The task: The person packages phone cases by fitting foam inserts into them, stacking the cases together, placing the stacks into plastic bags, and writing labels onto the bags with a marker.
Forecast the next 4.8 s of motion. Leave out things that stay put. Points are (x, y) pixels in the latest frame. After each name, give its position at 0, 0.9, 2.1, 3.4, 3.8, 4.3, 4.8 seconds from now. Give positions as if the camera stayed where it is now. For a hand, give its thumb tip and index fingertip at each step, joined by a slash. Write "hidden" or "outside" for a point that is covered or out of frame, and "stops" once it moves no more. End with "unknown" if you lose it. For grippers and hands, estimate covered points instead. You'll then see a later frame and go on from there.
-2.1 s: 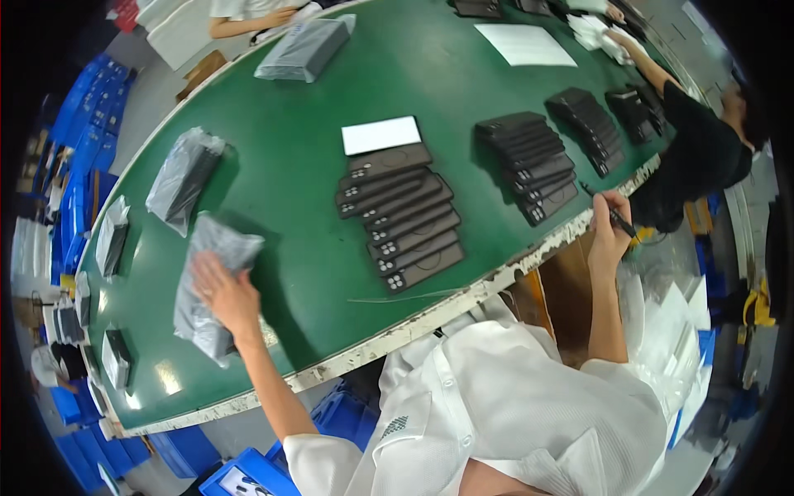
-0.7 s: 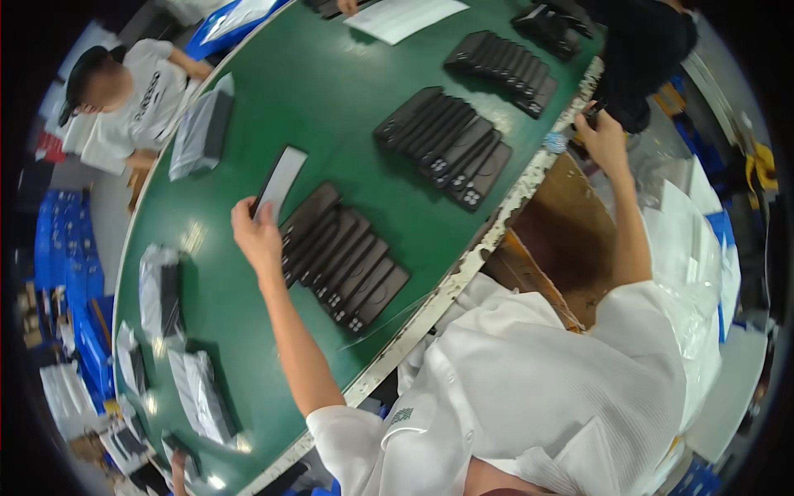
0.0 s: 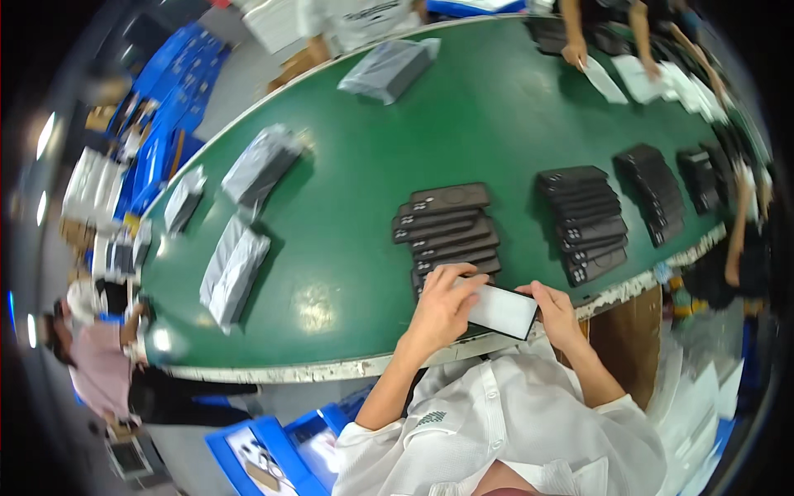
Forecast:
black phone case: (494, 310) (476, 337) (421, 305) (445, 333) (444, 341) (408, 331) (317, 363)
white foam insert: (496, 310) (486, 336) (415, 358) (428, 365) (427, 369) (399, 366) (336, 408)
left hand: (477, 304)/(483, 280) (490, 352)/(495, 316) (393, 324)/(384, 319) (403, 347)/(411, 340) (405, 355)/(400, 355) (374, 355)/(375, 348) (305, 401)/(312, 391)
right hand: (533, 284)/(513, 296) (493, 293)/(479, 311) (479, 286)/(463, 273) (482, 333)/(469, 316) (471, 334)/(462, 319) (437, 329)/(428, 315) (348, 363)/(335, 352)

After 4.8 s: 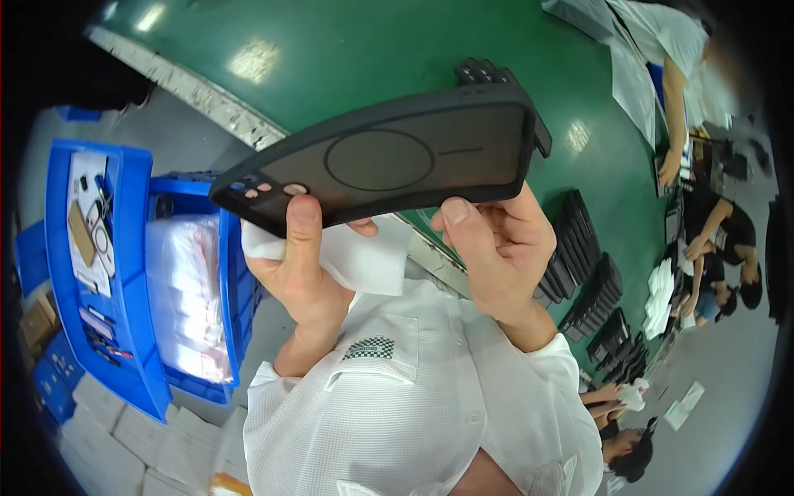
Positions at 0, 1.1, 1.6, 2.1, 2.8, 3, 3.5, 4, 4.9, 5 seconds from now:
black phone case: (378, 157) (263, 196) (305, 219) (415, 176) (341, 172) (327, 223) (407, 233) (410, 211) (462, 48) (454, 31)
white foam insert: (347, 254) (267, 280) (236, 299) (348, 248) (340, 212) (332, 239) (413, 233) (416, 211) hidden hidden
stack of black phone cases: (502, 82) (502, 82) (502, 82) (502, 82) (502, 82) (502, 82) (502, 82) (502, 82) (408, 108) (418, 95)
left hand: (294, 198)/(310, 185) (226, 237)/(238, 225) (262, 266)/(231, 259) (369, 232)/(341, 217) (440, 235)/(426, 167) (434, 268)/(410, 185) (414, 256)/(406, 182) (406, 194)/(388, 172) (451, 69)/(460, 44) (431, 40)/(429, 15)
right hand: (443, 212)/(444, 180) (331, 214)/(321, 200) (352, 185)/(345, 177) (453, 145)/(432, 140) (438, 222)/(422, 223) (423, 244)/(407, 254) (427, 244)/(411, 249) (437, 222)/(422, 217) (472, 63)/(484, 56) (464, 62)/(479, 55)

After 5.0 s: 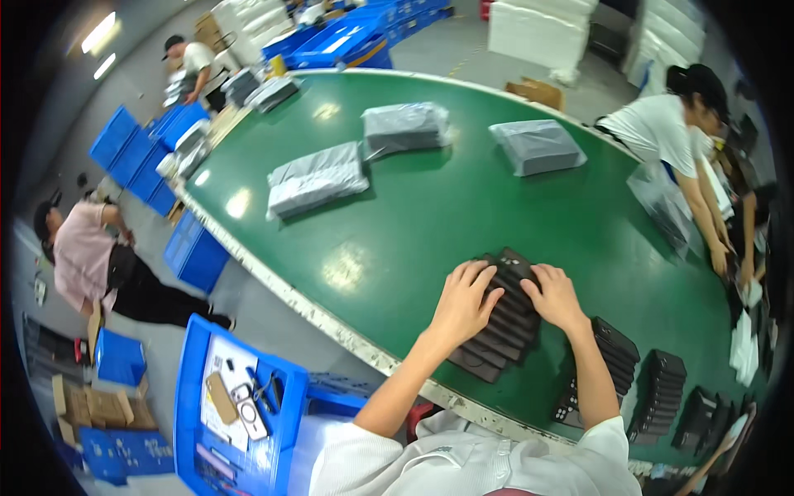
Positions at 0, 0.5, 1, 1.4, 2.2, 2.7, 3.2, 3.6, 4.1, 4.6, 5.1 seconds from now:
stack of black phone cases: (500, 319) (483, 315) (485, 287) (481, 302) (524, 309) (501, 309) (485, 312) (597, 345) (526, 338) (485, 279) (473, 318)
clear plastic bag: hidden hidden hidden hidden hidden (323, 472) (373, 400) (460, 308) (420, 300) (417, 312) (401, 300)
left hand: (499, 290)/(494, 269) (472, 364)/(466, 361) (483, 339)/(477, 330) (498, 332)/(480, 302) (534, 337)/(480, 298) (338, 436)/(335, 432) (309, 356)/(312, 357) (484, 336)/(486, 331) (450, 368)/(460, 334) (424, 383)/(411, 353) (432, 319)/(434, 319)
right hand: (525, 285)/(534, 269) (505, 293)/(519, 272) (487, 318)/(506, 253) (495, 331)/(512, 265) (526, 343)/(543, 285) (502, 330)/(500, 278) (493, 338)/(513, 282) (596, 366)/(632, 320) (545, 352)/(534, 318) (505, 277)/(488, 268) (500, 327)/(479, 300)

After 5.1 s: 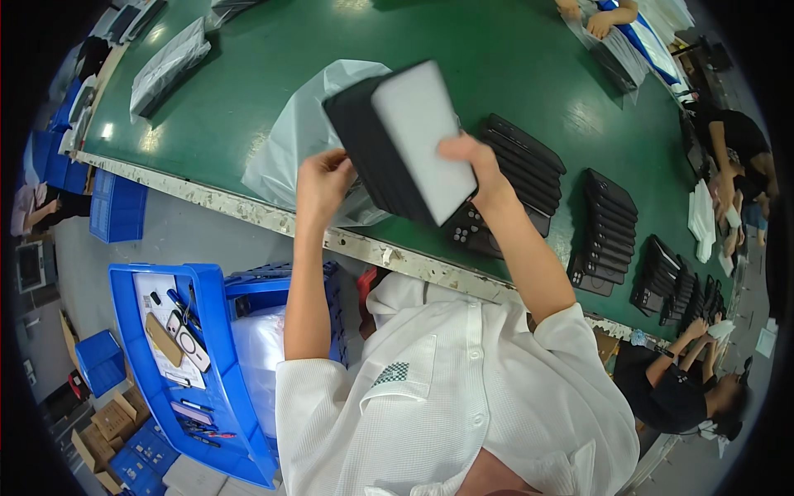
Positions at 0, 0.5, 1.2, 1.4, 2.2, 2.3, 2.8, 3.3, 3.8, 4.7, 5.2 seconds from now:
stack of black phone cases: (401, 143) (367, 173) (348, 150) (347, 132) (326, 126) (329, 119) (317, 84) stops
stack of black phone cases: (521, 180) (521, 180) (521, 180) (521, 180) (521, 180) (521, 180) (521, 180) (499, 154) (486, 178) (511, 201) (277, 166)
clear plastic bag: (304, 143) (317, 122) (280, 77) (282, 91) (264, 145) (267, 142) (281, 117) (281, 117) (281, 117) (281, 117) (242, 111)
left hand: (351, 161)/(354, 162) (326, 154)/(320, 146) (303, 195)/(231, 178) (301, 219)/(266, 196) (285, 239)/(277, 221) (285, 239)/(278, 224) (377, 247)/(373, 232) (466, 169)/(447, 168) (484, 209)/(441, 151) (384, 149)/(390, 103) (217, 175)/(215, 170)
right hand: (441, 144)/(406, 120) (386, 208)/(382, 128) (349, 183)/(381, 98) (342, 150)/(382, 74) (325, 160)/(330, 97) (333, 155)/(341, 101) (469, 102)/(493, 71) (486, 179)/(528, 126) (501, 214)/(501, 137) (533, 215)/(503, 161) (308, 191)/(294, 121)

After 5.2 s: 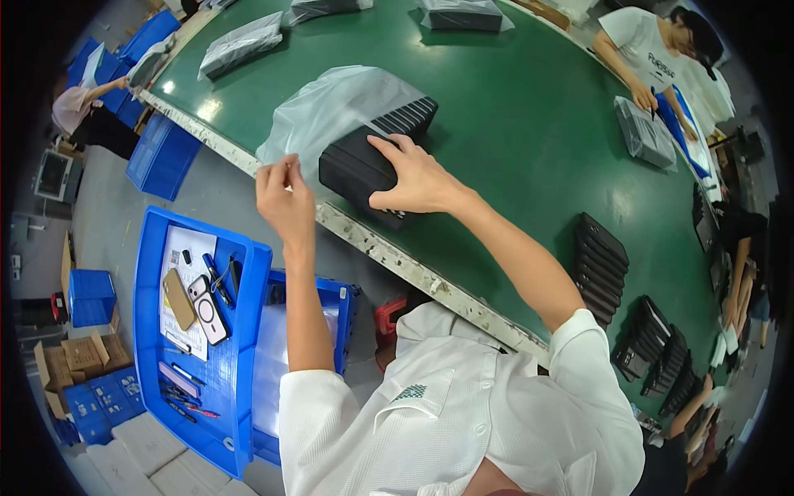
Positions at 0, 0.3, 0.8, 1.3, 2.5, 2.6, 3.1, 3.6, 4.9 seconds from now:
stack of black phone cases: (391, 109) (391, 109) (391, 109) (391, 109) (455, 145) (461, 142) (488, 109) (493, 116) (474, 115)
stack of black phone cases: (366, 174) (345, 178) (318, 164) (297, 161) (390, 154) (395, 150) (431, 117) (428, 123) (401, 123)
clear plastic bag: (333, 118) (318, 128) (305, 123) (287, 137) (419, 150) (426, 140) (460, 118) (461, 139) (442, 151)
left hand: (295, 166)/(294, 160) (306, 195)/(303, 182) (304, 201)/(299, 190) (315, 204)/(310, 201) (314, 133)/(300, 133) (321, 112)/(308, 108) (378, 175)/(372, 161) (403, 211)/(400, 203) (354, 203)/(337, 177)
right hand: (376, 204)/(375, 142) (370, 231)/(384, 162) (338, 189)/(365, 143) (322, 177)/(336, 122) (512, 85)/(515, 94) (526, 73)/(526, 81) (555, 140)/(556, 139) (457, 204)/(458, 199) (596, 229)/(597, 217)

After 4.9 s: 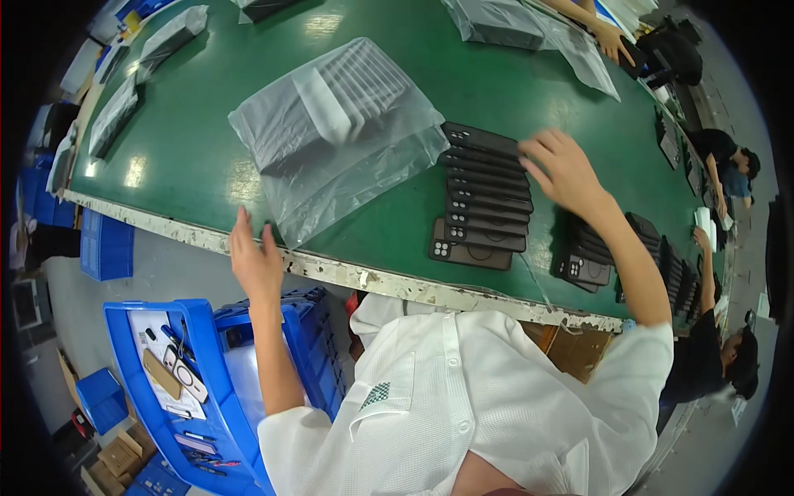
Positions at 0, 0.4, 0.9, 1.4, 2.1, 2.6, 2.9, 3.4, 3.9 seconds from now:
stack of black phone cases: (356, 89) (352, 89) (356, 126) (354, 131) (360, 124) (327, 106) stops
stack of black phone cases: (283, 128) (277, 129) (271, 169) (265, 172) (275, 185) (264, 163) (264, 161) stops
clear plastic bag: (335, 139) (328, 135) (301, 121) (296, 127) (314, 156) (296, 138) (300, 138) (299, 134) (294, 134)
left hand: (265, 227)/(241, 208) (291, 221)/(298, 201) (158, 140)/(193, 157) (152, 149)/(185, 175) (197, 213)/(213, 215) (226, 198)/(238, 210) (232, 192)/(246, 209) (226, 176)/(250, 184) (235, 179)/(235, 177)
right hand: (529, 164)/(527, 150) (431, 121)/(392, 127) (404, 20)/(383, 28) (383, 20)/(366, 37) (398, 59)/(394, 87) (371, 59)/(375, 85) (373, 70)/(380, 95) (366, 82)/(368, 100) (349, 92)/(362, 85)

